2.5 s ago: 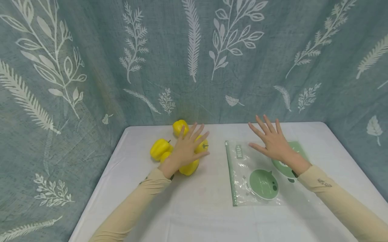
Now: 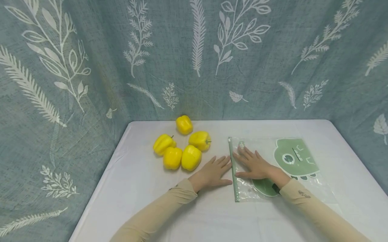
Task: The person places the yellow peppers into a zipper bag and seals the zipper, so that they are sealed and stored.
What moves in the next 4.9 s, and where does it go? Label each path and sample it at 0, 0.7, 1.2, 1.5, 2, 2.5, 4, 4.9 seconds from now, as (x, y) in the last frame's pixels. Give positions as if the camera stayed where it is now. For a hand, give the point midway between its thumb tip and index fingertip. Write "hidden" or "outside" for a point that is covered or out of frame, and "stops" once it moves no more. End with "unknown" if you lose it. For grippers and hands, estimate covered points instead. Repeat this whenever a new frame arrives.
right hand: (226, 162) (224, 163) (224, 162) (224, 160) (226, 156) (230, 152) stops

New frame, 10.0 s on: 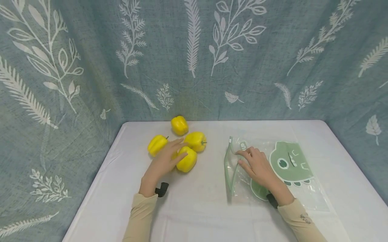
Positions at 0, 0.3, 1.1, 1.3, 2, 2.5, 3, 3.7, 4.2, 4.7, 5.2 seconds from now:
yellow bell pepper: (158, 145) (158, 145) (158, 145) (159, 145) (157, 144) (153, 139) (161, 136) (180, 142) (193, 147) (203, 153) (212, 162)
left hand: (180, 148) (171, 145) (154, 139) (153, 139) (151, 141) (148, 137) (156, 136) (174, 140) (187, 146) (198, 152) (207, 160)

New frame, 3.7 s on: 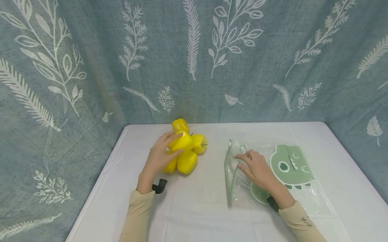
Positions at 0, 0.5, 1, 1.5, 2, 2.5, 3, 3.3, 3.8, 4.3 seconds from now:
yellow bell pepper: (181, 143) (194, 148) (204, 153) (213, 162) (220, 169) (226, 174) (230, 176) stops
left hand: (175, 142) (188, 147) (199, 152) (208, 161) (216, 167) (222, 172) (223, 174) (222, 175) (218, 173) (215, 171)

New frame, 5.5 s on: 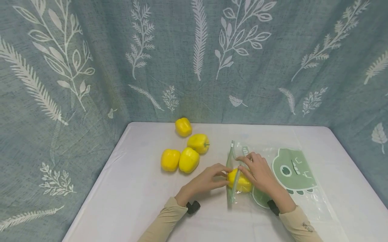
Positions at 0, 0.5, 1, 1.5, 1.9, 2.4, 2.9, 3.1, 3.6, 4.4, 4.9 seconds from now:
yellow bell pepper: (239, 181) (242, 182) (244, 183) stops
left hand: (223, 176) (225, 178) (226, 179) (227, 179) (227, 179) (226, 177) (218, 171) (213, 167) (197, 156) (176, 151) (170, 153)

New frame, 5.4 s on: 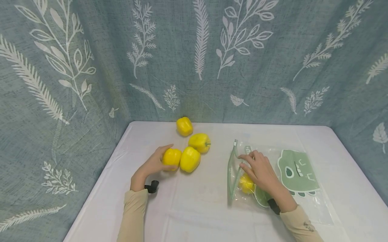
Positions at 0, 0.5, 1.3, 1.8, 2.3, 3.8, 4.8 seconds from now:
yellow bell pepper: (172, 159) (172, 159) (169, 152) (170, 148) (175, 147) (204, 160) (222, 169)
left hand: (168, 154) (167, 155) (162, 150) (163, 145) (169, 145) (195, 157) (214, 166)

